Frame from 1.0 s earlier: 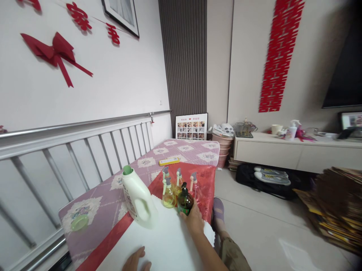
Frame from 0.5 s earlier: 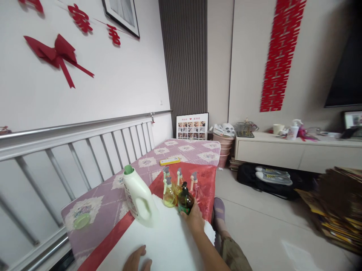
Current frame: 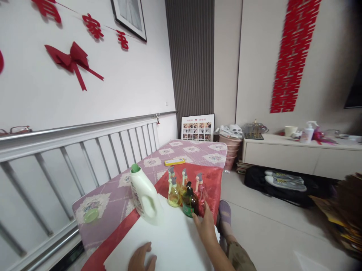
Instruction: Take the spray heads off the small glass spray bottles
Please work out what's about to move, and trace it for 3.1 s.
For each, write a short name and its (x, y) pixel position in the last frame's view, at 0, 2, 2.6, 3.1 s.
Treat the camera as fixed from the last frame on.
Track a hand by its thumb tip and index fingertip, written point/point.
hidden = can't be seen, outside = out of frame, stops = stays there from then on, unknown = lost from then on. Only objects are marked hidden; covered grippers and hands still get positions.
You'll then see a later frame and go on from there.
left hand: (150, 253)/(149, 243) (155, 257)/(155, 242) (159, 194)/(151, 174) (161, 202)/(155, 180)
right hand: (195, 211)/(203, 201) (170, 260)/(168, 233) (192, 189)/(189, 168) (190, 196)/(187, 175)

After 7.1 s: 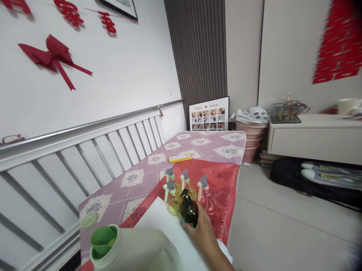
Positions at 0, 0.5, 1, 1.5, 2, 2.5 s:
dark green pump bottle: (189, 210) (189, 219) (195, 232) (199, 230) (201, 229) (200, 234)
right hand: (187, 222)/(195, 201) (187, 232)/(194, 205) (190, 246)/(196, 211) (194, 250)/(199, 209) (220, 227)/(199, 224) (216, 230)/(196, 228)

